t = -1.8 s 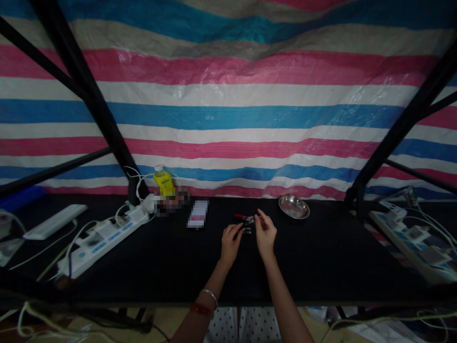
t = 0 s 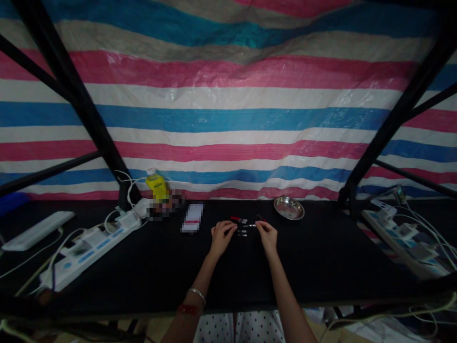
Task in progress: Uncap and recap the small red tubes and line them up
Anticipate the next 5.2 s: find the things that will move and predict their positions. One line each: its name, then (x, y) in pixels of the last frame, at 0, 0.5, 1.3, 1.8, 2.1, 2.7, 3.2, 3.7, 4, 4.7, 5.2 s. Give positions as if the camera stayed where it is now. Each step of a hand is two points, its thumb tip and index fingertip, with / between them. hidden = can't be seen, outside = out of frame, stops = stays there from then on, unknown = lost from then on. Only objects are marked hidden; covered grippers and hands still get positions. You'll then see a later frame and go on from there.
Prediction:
small red cap: (259, 217) (259, 217) hidden hidden hidden hidden hidden (262, 229) (261, 226) (254, 229) (253, 229)
left hand: (236, 227)/(238, 225) (226, 225)/(228, 224) (226, 225)/(228, 222) (225, 224)/(227, 223) (225, 224)/(226, 223) (252, 239)/(257, 234) (259, 245)/(263, 236) (260, 248)/(261, 242) (255, 243)/(262, 241) (250, 237)/(254, 229) (250, 238)/(254, 233)
right hand: (256, 221)/(256, 221) (250, 229)/(248, 227) (258, 219)/(262, 210) (257, 228)/(252, 220) (256, 229)/(251, 227) (257, 231)/(254, 229) (264, 225)/(262, 224) (267, 224)/(266, 221) (265, 224)/(266, 223) (257, 228)/(258, 225) (257, 228)/(257, 226)

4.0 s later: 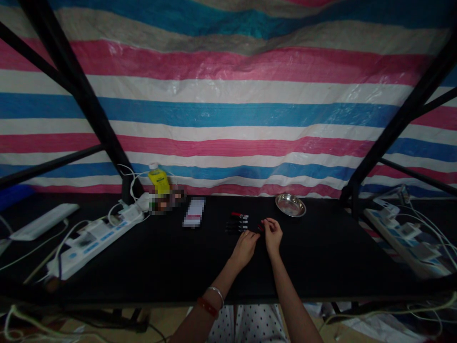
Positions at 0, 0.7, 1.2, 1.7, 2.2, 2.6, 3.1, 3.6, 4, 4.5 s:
small red cap: (262, 222) (255, 225) (254, 225) (252, 225) (250, 227) (253, 224) (251, 219) stops
left hand: (255, 239)/(263, 236) (250, 233)/(255, 225) (251, 233)/(255, 228) (253, 235)/(256, 229) (252, 234)/(251, 225) (230, 218)/(230, 214) (229, 218)/(227, 212) (229, 219)/(229, 213) stops
right hand: (266, 220)/(267, 219) (258, 224)/(259, 221) (258, 224)/(258, 222) (253, 227)/(251, 223) (250, 230)/(248, 228) (255, 223)/(254, 222) (254, 215)/(255, 216) (250, 214)/(252, 216) (248, 212)/(250, 213) (252, 215)/(253, 215)

